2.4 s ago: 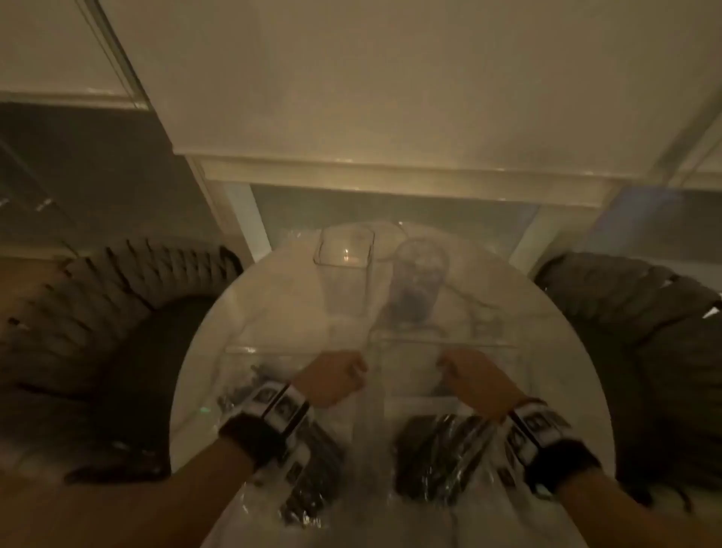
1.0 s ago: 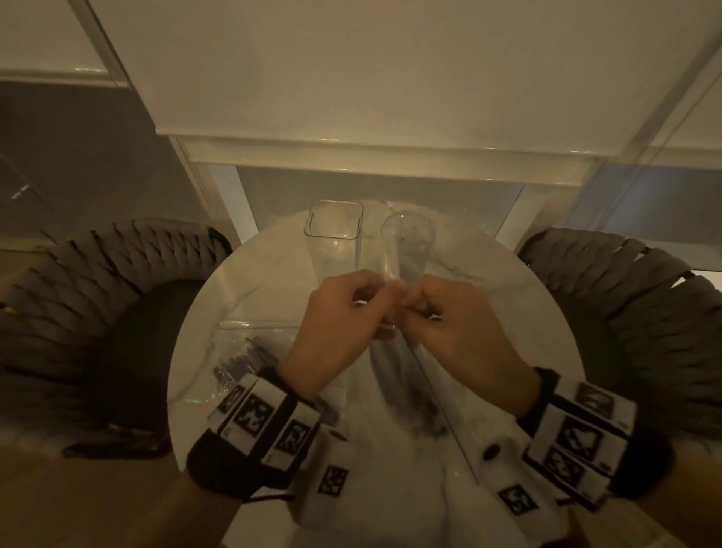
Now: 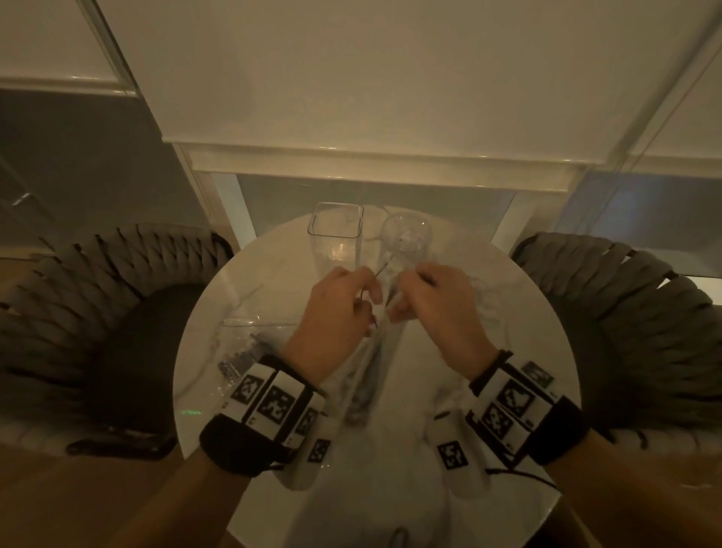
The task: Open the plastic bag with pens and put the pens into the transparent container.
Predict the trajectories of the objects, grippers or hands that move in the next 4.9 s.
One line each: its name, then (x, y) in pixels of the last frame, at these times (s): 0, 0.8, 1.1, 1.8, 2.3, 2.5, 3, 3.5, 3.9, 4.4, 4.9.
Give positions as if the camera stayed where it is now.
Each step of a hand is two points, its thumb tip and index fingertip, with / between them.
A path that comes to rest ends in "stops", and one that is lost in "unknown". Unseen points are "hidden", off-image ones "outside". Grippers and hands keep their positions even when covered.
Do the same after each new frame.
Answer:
clear plastic zip bag: (370, 350) (359, 335) (359, 325) (365, 319) (371, 322) (382, 314) (389, 313) (377, 304) (377, 308) (379, 322) (378, 311)
bunch of dark wrapped pens: (363, 379) (356, 356) (355, 339) (364, 297) (357, 296) (363, 301) (369, 305) (371, 299) (374, 297) (378, 298) (359, 279)
left hand: (361, 297)/(379, 293) (301, 309)/(318, 269) (286, 273)/(295, 277) (354, 303)/(313, 265) (351, 305)/(333, 292) (336, 323)/(337, 275) (367, 345)/(329, 256) (360, 314)/(333, 276) (367, 327)/(315, 274) (361, 333)/(343, 286) (364, 296)/(348, 279)
right hand: (401, 276)/(405, 296) (417, 344)/(409, 306) (434, 280)/(435, 286) (385, 304)/(387, 256) (396, 314)/(386, 234) (414, 286)/(389, 242) (421, 280)/(419, 285) (408, 304)/(397, 287) (409, 264)/(399, 245) (410, 279)/(403, 288) (432, 234)/(409, 244)

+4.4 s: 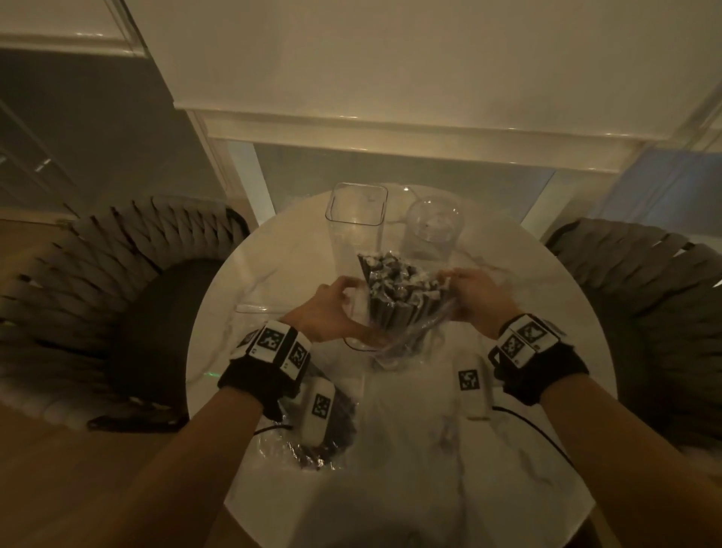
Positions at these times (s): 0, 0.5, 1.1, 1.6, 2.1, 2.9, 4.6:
clear plastic zip bag: (400, 322) (399, 315) (407, 241) (360, 92) (337, 124) (356, 113) (394, 44)
bunch of dark wrapped pens: (400, 296) (381, 279) (404, 220) (355, 99) (338, 133) (349, 145) (356, 211)
left hand: (380, 337)/(362, 281) (385, 296)/(368, 273) (376, 223)/(365, 139) (356, 135)/(354, 113) (343, 152)/(336, 128) (345, 126)/(324, 105) outside
right hand: (438, 277)/(429, 286) (469, 234)/(440, 240) (421, 173)/(455, 135) (389, 148)/(387, 133) (350, 150)/(356, 140) (356, 143)/(363, 137) (464, 43)/outside

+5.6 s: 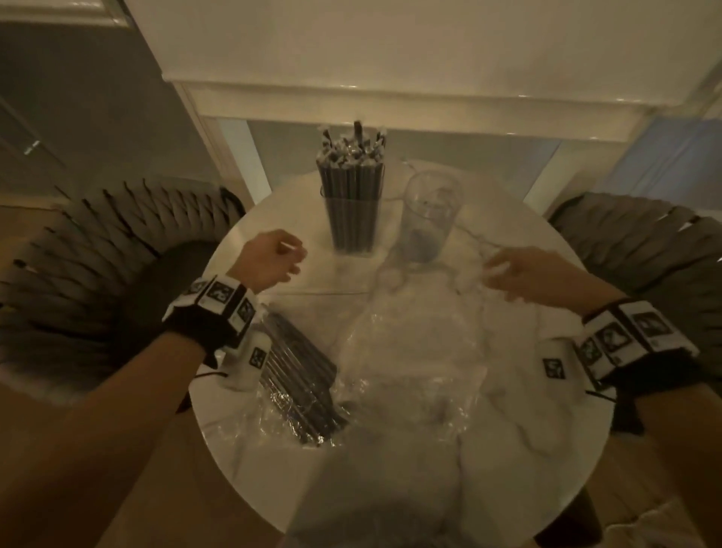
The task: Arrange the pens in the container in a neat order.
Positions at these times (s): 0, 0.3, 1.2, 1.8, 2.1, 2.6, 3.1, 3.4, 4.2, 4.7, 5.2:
bunch of dark wrapped pens: (352, 190) (351, 187) (352, 173) (351, 175) (350, 177) (349, 173) (348, 176) stops
left hand: (307, 251)/(303, 248) (352, 199)/(321, 137) (362, 172)/(332, 136) (356, 171)/(336, 171) (349, 161)/(347, 147) (352, 190)/(340, 170) (338, 173)/(341, 167) (348, 187)/(316, 164) (353, 174)/(341, 117) (333, 176)/(326, 172) (327, 169)/(326, 168)
right hand: (479, 281)/(484, 271) (366, 198)/(394, 146) (361, 150)/(362, 128) (356, 161)/(355, 155) (368, 155)/(367, 160) (358, 185)/(358, 167) (347, 162)/(369, 167) (363, 172)/(377, 158) (363, 154)/(355, 118) (357, 187)/(362, 167) (367, 170)/(370, 177)

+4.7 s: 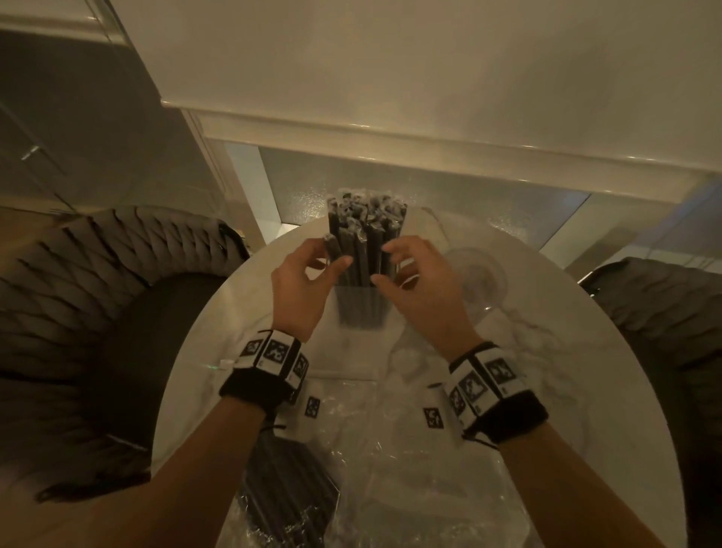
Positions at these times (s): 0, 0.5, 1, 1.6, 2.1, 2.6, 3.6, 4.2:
bunch of dark wrapped pens: (365, 254) (363, 254) (362, 254) (368, 253) (370, 253) (377, 255) (366, 257) (363, 270)
left hand: (346, 255)/(338, 249) (339, 243)/(338, 239) (342, 255)/(333, 251) (358, 232)/(357, 229) (373, 259)/(349, 224) (383, 253)/(358, 213) (382, 248)/(371, 193) (334, 224)/(307, 164)
right hand: (376, 274)/(384, 250) (389, 248)/(391, 254) (388, 273)/(388, 258) (373, 236)/(381, 240) (395, 248)/(404, 218) (395, 233)/(402, 225) (373, 225)/(372, 190) (409, 218)/(398, 203)

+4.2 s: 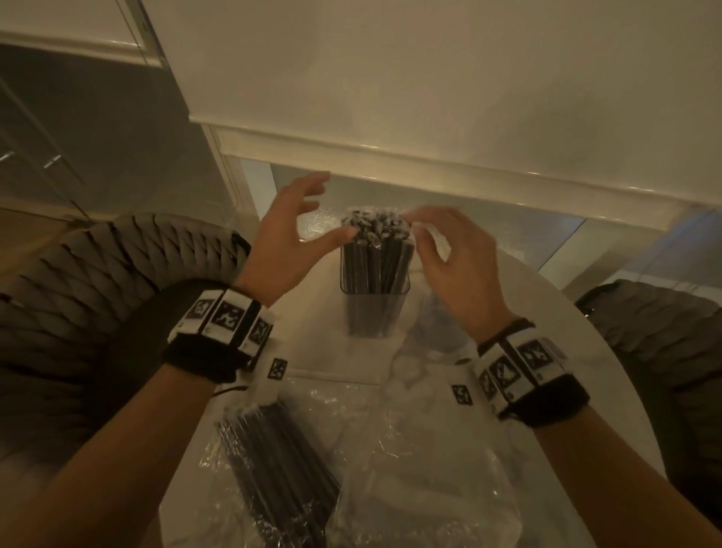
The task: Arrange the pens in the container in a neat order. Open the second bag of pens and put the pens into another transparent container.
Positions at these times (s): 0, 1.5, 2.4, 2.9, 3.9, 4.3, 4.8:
clear plastic zip bag: (282, 458) (227, 361) (279, 502) (311, 496) (333, 422) (335, 419) (345, 442)
bunch of dark wrapped pens: (280, 475) (253, 358) (285, 513) (298, 519) (308, 433) (327, 431) (328, 455)
left hand: (350, 232)/(329, 179) (205, 320)/(215, 321) (290, 380)/(297, 401) (288, 359)/(277, 381) (212, 433)/(248, 353) (245, 416)/(275, 374) (271, 464)/(276, 363)
right hand: (417, 229)/(407, 215) (272, 430)/(232, 387) (300, 361)/(285, 372) (322, 351)/(328, 369) (442, 364)/(431, 343) (439, 392)/(437, 410) (434, 416)/(414, 424)

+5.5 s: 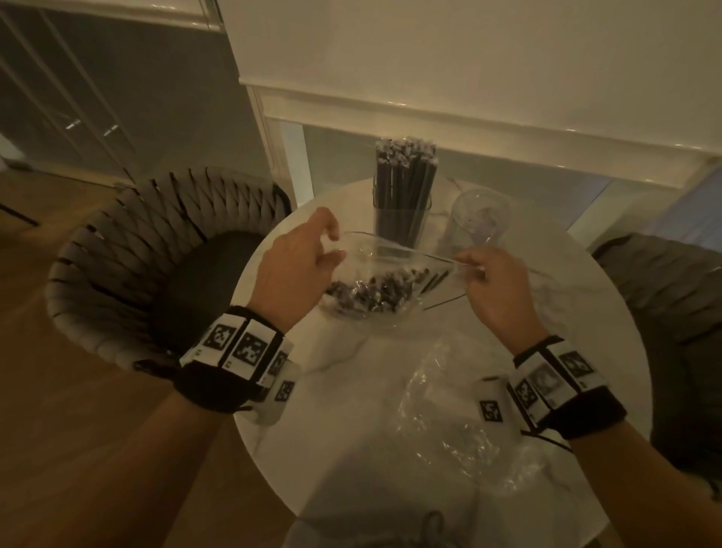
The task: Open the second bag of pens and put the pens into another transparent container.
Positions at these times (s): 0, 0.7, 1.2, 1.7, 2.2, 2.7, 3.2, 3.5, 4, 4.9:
clear plastic zip bag: (389, 282) (391, 302) (385, 303) (529, 221) (535, 122) (530, 121) (536, 138) (537, 140) (536, 157) (533, 135)
bunch of dark wrapped pens: (381, 294) (397, 296) (385, 292) (533, 215) (545, 104) (534, 116) (542, 127) (544, 129) (543, 147) (517, 171)
left hand: (343, 242)/(334, 228) (332, 268)/(330, 256) (384, 332)/(380, 296) (450, 195)/(427, 144) (513, 147)/(511, 116) (518, 125)/(514, 105) (526, 137)/(520, 124) (520, 140)/(515, 135) (503, 160)/(514, 150) (509, 138)/(518, 117)
right hand: (469, 270)/(451, 256) (456, 300)/(439, 295) (437, 280)/(421, 284) (514, 250)/(564, 202) (551, 162)/(545, 132) (523, 152)/(530, 144) (529, 166)/(533, 152) (533, 162)/(534, 150) (533, 169)/(539, 163) (548, 155)/(549, 147)

